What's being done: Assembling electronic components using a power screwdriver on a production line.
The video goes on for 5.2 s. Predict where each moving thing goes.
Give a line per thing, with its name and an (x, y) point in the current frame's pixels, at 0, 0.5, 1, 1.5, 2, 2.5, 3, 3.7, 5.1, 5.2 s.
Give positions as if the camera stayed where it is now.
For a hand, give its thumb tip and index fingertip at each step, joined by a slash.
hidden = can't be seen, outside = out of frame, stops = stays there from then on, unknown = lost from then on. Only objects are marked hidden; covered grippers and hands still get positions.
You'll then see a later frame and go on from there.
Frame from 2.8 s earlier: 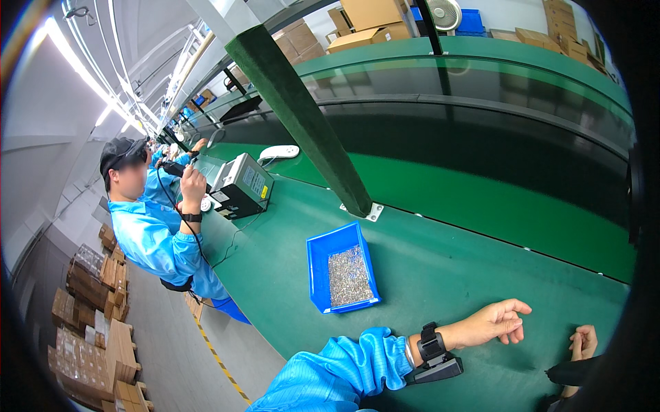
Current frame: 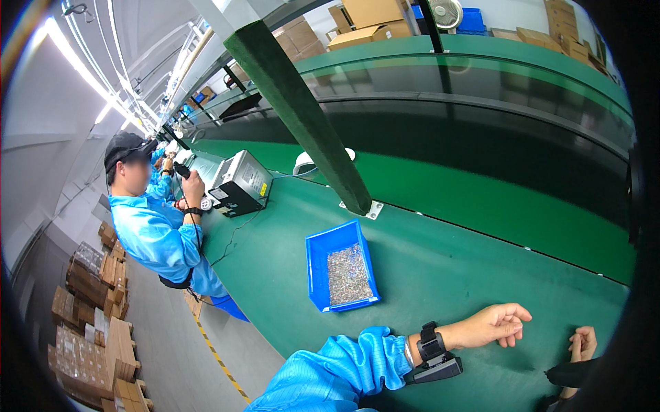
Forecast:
right hand: (577, 335)/(578, 334) (577, 335)/(578, 333) (576, 334)/(577, 332) (574, 334)/(575, 332) (566, 341)/(565, 326) (561, 333)/(556, 327) (561, 340)/(559, 331) (564, 340)/(550, 338) (496, 383)/(512, 339) (512, 374)/(501, 342)

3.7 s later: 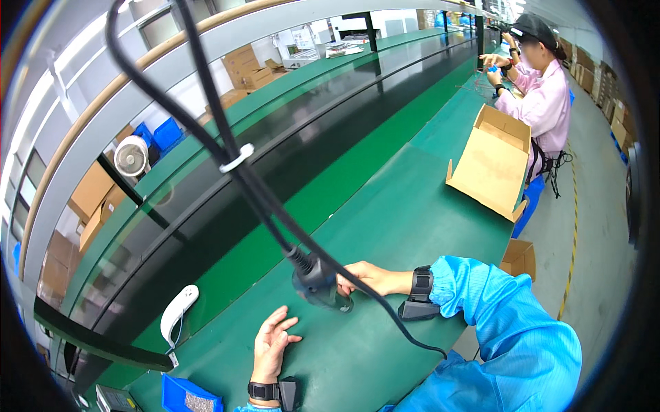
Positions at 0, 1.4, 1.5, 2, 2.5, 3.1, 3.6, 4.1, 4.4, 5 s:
left hand: (287, 333)/(283, 313) (267, 348)/(309, 313) (274, 352)/(317, 316) (292, 365)/(325, 321) (336, 362)/(336, 324) (338, 360)/(339, 325) (340, 365)/(342, 325) (339, 375)/(338, 321) (342, 375)/(340, 320) unknown
right hand: (340, 280)/(335, 290) (309, 361)/(286, 335) (311, 346)/(286, 343) (319, 324)/(303, 359) (322, 338)/(306, 367) (321, 347)/(317, 368) (339, 368)/(316, 369) (337, 368)/(314, 368) (341, 371)/(316, 369) unknown

